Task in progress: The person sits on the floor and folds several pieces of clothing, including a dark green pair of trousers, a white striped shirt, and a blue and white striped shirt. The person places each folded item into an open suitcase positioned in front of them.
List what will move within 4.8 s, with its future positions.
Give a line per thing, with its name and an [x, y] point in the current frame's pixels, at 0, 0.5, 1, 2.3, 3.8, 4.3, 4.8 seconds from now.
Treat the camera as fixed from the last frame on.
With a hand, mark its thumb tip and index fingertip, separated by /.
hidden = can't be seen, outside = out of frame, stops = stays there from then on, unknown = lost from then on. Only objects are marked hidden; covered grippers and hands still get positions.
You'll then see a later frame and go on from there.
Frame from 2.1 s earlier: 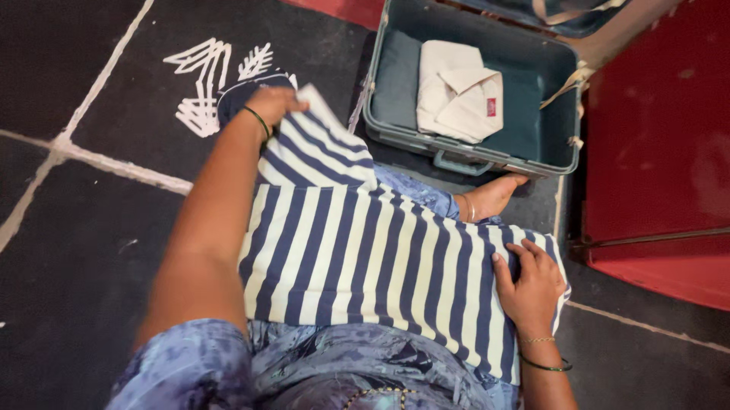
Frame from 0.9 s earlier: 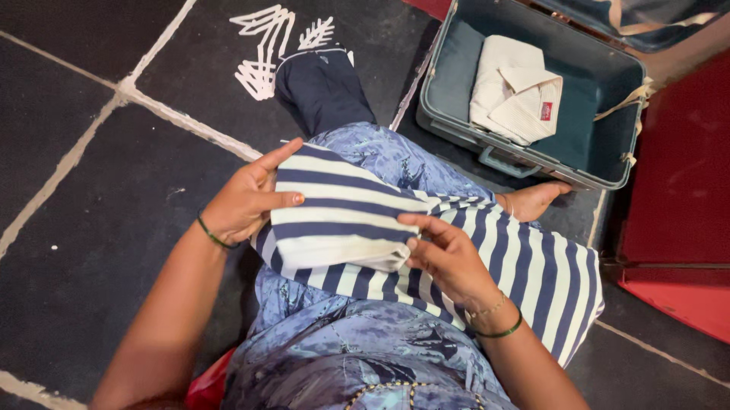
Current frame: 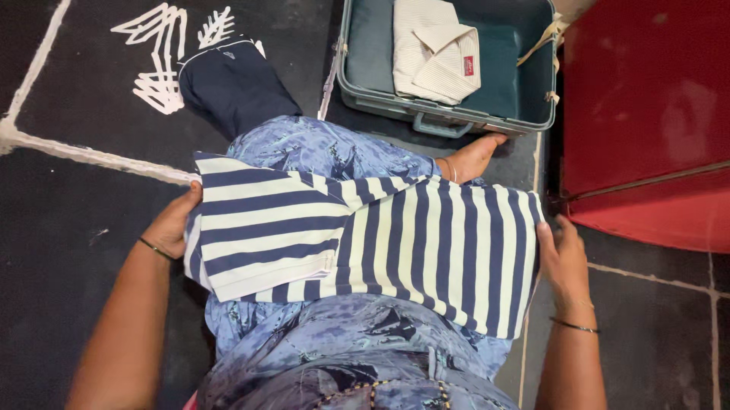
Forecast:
blue and white striped shirt: [371, 239] [359, 231] [396, 200] [397, 208] [310, 193] [338, 49] [322, 194]
left hand: [196, 182]/[226, 188] [172, 125]/[189, 129] [199, 100]/[214, 102] [266, 136]/[322, 139] [221, 136]/[248, 155] [205, 115]/[205, 73] [193, 185]/[205, 189]
right hand: [544, 224]/[553, 220] [562, 235]/[545, 246] [631, 235]/[613, 241] [540, 181]/[517, 155] [400, 198]/[388, 195] [488, 109]/[492, 85] [440, 177]/[432, 171]

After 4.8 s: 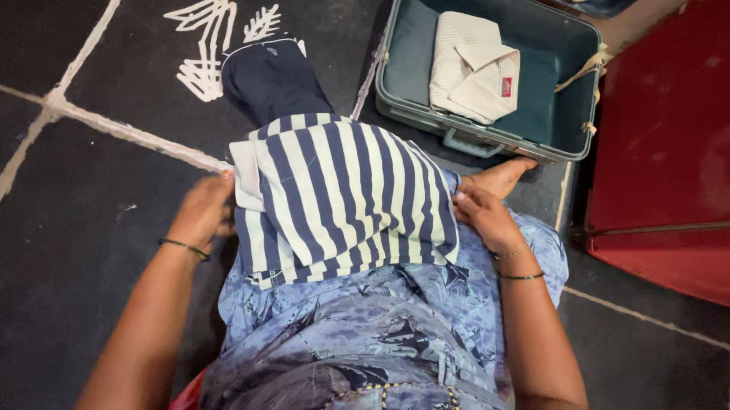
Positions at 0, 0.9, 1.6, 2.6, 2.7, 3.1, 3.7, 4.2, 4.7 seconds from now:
blue and white striped shirt: [346, 199] [382, 195] [396, 198] [329, 194] [331, 194] [317, 201] [318, 205] [309, 195] [467, 76]
left hand: [227, 177]/[235, 181] [353, 256]/[363, 208] [395, 246]/[406, 208] [278, 179]/[278, 172] [272, 180]/[255, 159] [379, 104]/[351, 93] [315, 72]/[306, 75] [252, 189]/[274, 183] [445, 73]/[465, 29]
right hand: [462, 197]/[454, 190] [480, 195]/[470, 183] [496, 190]/[481, 175] [350, 253]/[346, 206] [347, 263]/[344, 212] [364, 283]/[371, 251] [384, 235]/[380, 212] [371, 211]/[355, 186] [390, 220]/[403, 211]

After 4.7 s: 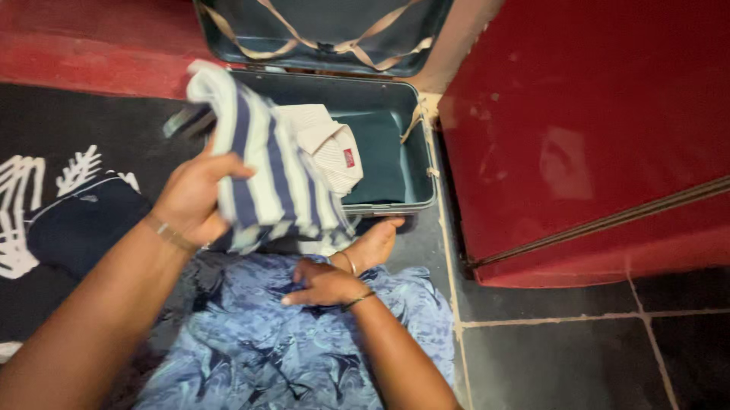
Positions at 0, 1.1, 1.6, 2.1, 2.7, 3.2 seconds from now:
blue and white striped shirt: [271, 165] [351, 152] stops
navy garment with white piping: [89, 225] [116, 228] [123, 224] [253, 271] [266, 298] [266, 294]
left hand: [247, 169]/[258, 121] [143, 200]/[65, 220] [132, 213]/[117, 225] [233, 295]/[262, 264] [258, 327]/[253, 302] [250, 302]/[255, 258]
right hand: [287, 303]/[301, 284] [308, 284]/[317, 278] [305, 278]/[313, 274] [350, 215]/[306, 239] [324, 274]/[328, 264] [259, 392]/[243, 336]

